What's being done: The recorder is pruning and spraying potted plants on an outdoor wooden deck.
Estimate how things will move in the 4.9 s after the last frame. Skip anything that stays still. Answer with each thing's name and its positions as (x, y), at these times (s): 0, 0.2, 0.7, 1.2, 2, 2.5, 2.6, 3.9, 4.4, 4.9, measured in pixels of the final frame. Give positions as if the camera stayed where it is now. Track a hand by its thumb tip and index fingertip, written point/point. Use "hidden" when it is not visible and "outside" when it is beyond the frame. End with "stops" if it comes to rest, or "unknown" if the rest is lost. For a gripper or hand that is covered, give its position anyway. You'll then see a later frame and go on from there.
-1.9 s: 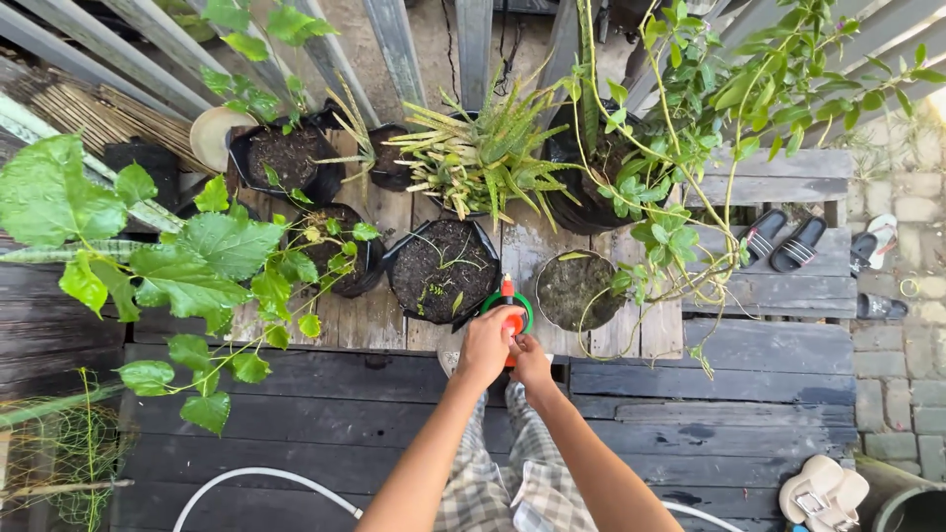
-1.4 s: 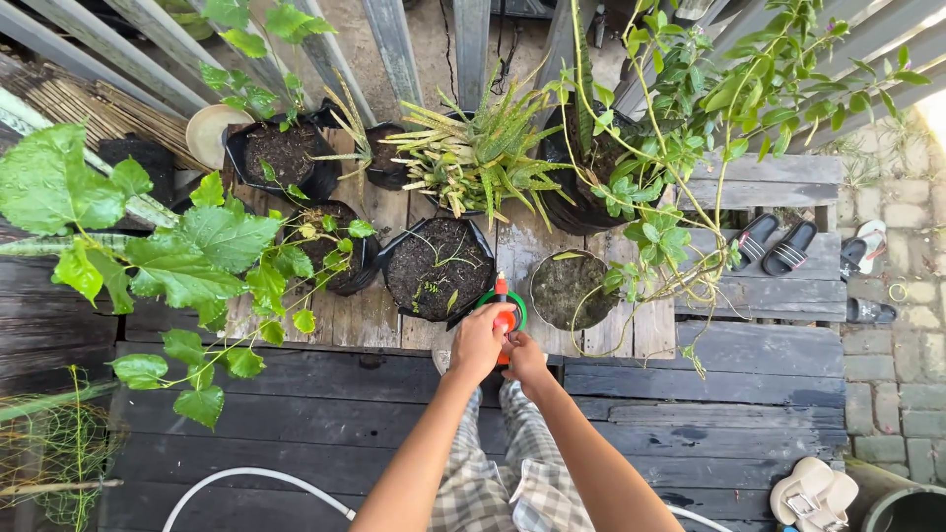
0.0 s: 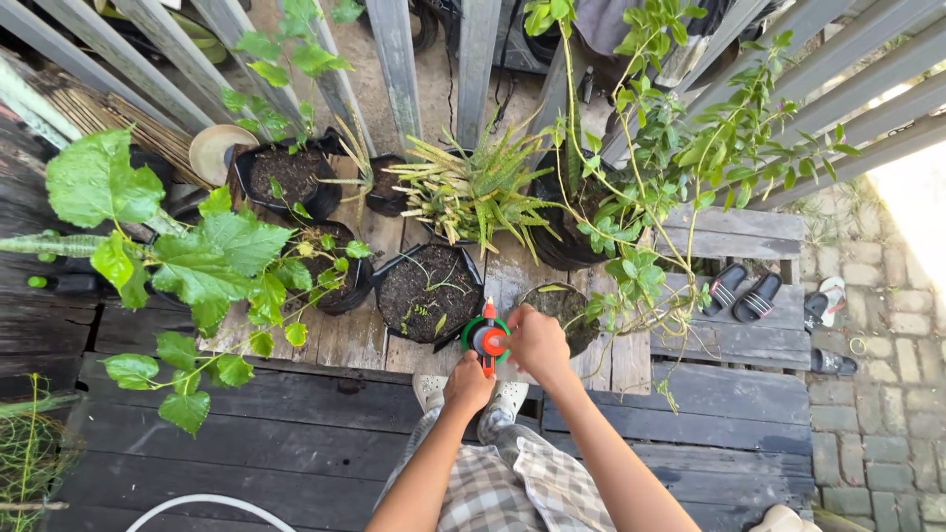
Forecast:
left hand: (493, 376)/(472, 359) (490, 372)/(472, 355) (479, 366)/(471, 348) (481, 361)/(469, 340) (473, 362)/(462, 341) (470, 356)/(463, 342) stops
right hand: (498, 343)/(509, 331) (501, 334)/(506, 332) (497, 337)/(495, 331) (494, 348)/(499, 334) (491, 338)/(506, 327) (510, 344)/(515, 338) (502, 348)/(514, 342) (488, 346)/(487, 335) (494, 338)/(492, 327) (487, 335)/(500, 323)

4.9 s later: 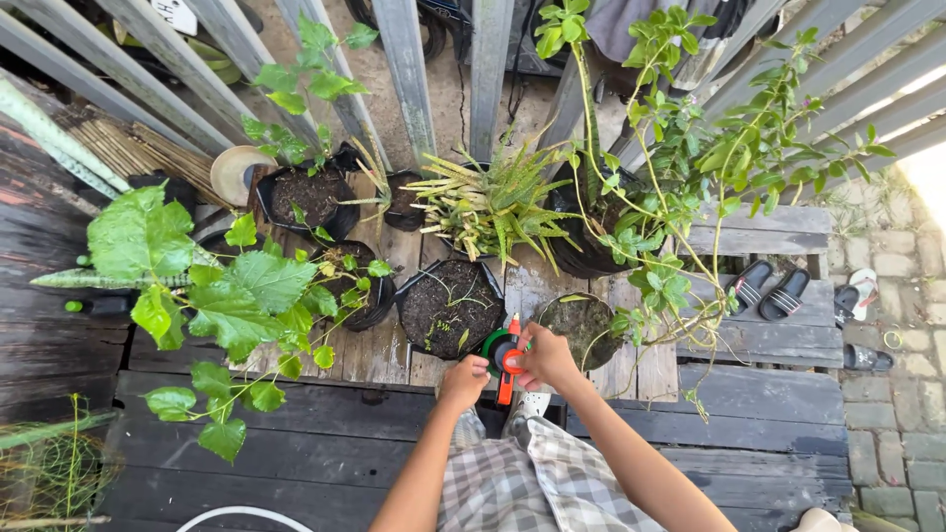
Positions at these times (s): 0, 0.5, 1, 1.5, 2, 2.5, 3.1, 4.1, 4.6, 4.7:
left hand: (488, 376)/(484, 363) (480, 379)/(476, 367) (482, 375)/(480, 362) (479, 380)/(476, 365) (477, 387)/(475, 371) (477, 383)/(476, 371) (481, 386)/(480, 374) (469, 389)/(472, 377) (477, 384)/(477, 371) (478, 383)/(478, 371)

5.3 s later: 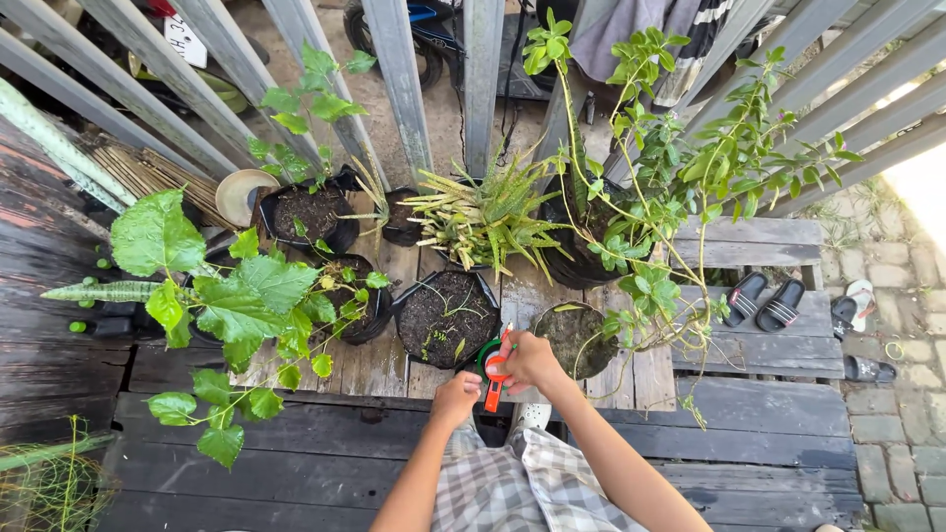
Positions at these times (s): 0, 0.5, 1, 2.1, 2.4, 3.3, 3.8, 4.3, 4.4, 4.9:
green pump sprayer with orange and black top: (497, 362) (502, 362) (503, 356) (520, 360) (520, 360) (634, 452) (689, 452) (672, 442) (671, 441) (694, 438)
left hand: (478, 391)/(477, 379) (477, 389)/(477, 377) (472, 385)/(471, 374) (494, 407)/(497, 396) (473, 389)/(465, 367) (528, 437)/(527, 421) (562, 435)/(563, 422) (541, 405)/(542, 392) (541, 404)/(541, 391) (625, 401)/(639, 377)
right hand: (490, 369)/(505, 360) (502, 363)/(517, 357) (502, 352)/(520, 357) (574, 399)/(571, 390) (499, 385)/(514, 377) (616, 423)/(604, 435) (658, 401)/(653, 415) (630, 421)/(639, 427) (639, 435)/(644, 433) (658, 444)/(661, 424)

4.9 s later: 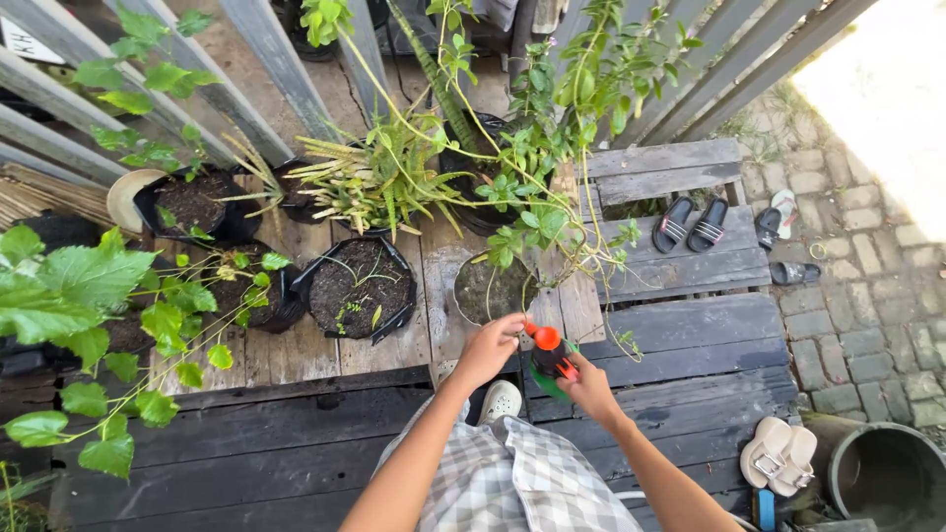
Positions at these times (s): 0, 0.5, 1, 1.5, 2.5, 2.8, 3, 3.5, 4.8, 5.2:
green pump sprayer with orange and black top: (553, 364) (546, 363) (553, 365) (554, 369) (553, 373) (547, 375) (538, 377) (515, 373) (533, 376) (540, 381)
left hand: (512, 343)/(524, 317) (432, 317)/(445, 286) (430, 309)/(445, 291) (439, 307)/(453, 295) (453, 318)/(455, 310) (450, 318)/(452, 311) (446, 317)/(450, 311) (439, 317)/(442, 311) (427, 318)/(429, 307) (430, 318)/(432, 307)
right hand: (561, 380)/(565, 361) (543, 347)/(549, 354) (553, 343)/(557, 353) (556, 343)/(560, 353) (558, 345)/(562, 352) (551, 347)/(556, 354) (542, 349)/(549, 354) (521, 345)/(527, 349) (537, 347)/(542, 353) (541, 358)/(547, 362)

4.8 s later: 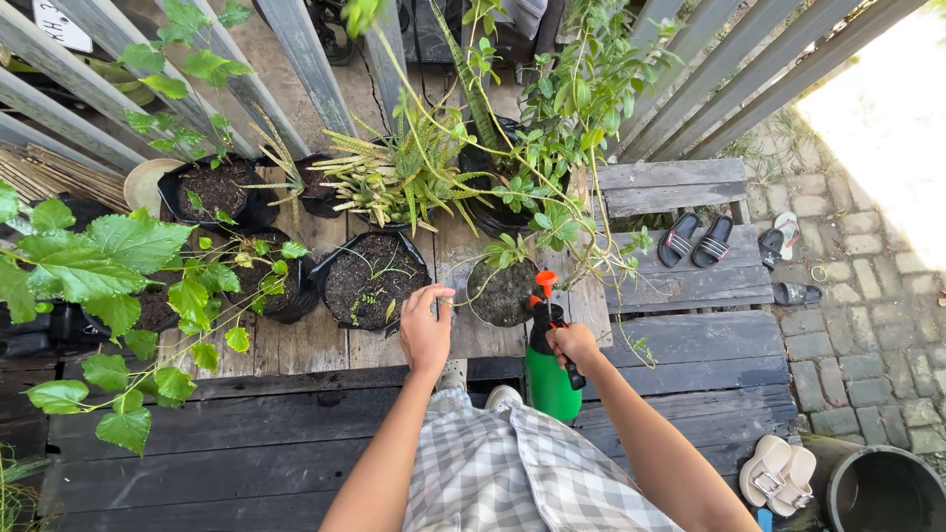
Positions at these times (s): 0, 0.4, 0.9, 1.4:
green pump sprayer with orange and black top: (551, 364) (558, 369) (527, 367) (512, 374)
right hand: (551, 341)/(556, 347) (554, 351)/(560, 356) (524, 351)/(527, 361) (499, 374)/(507, 371)

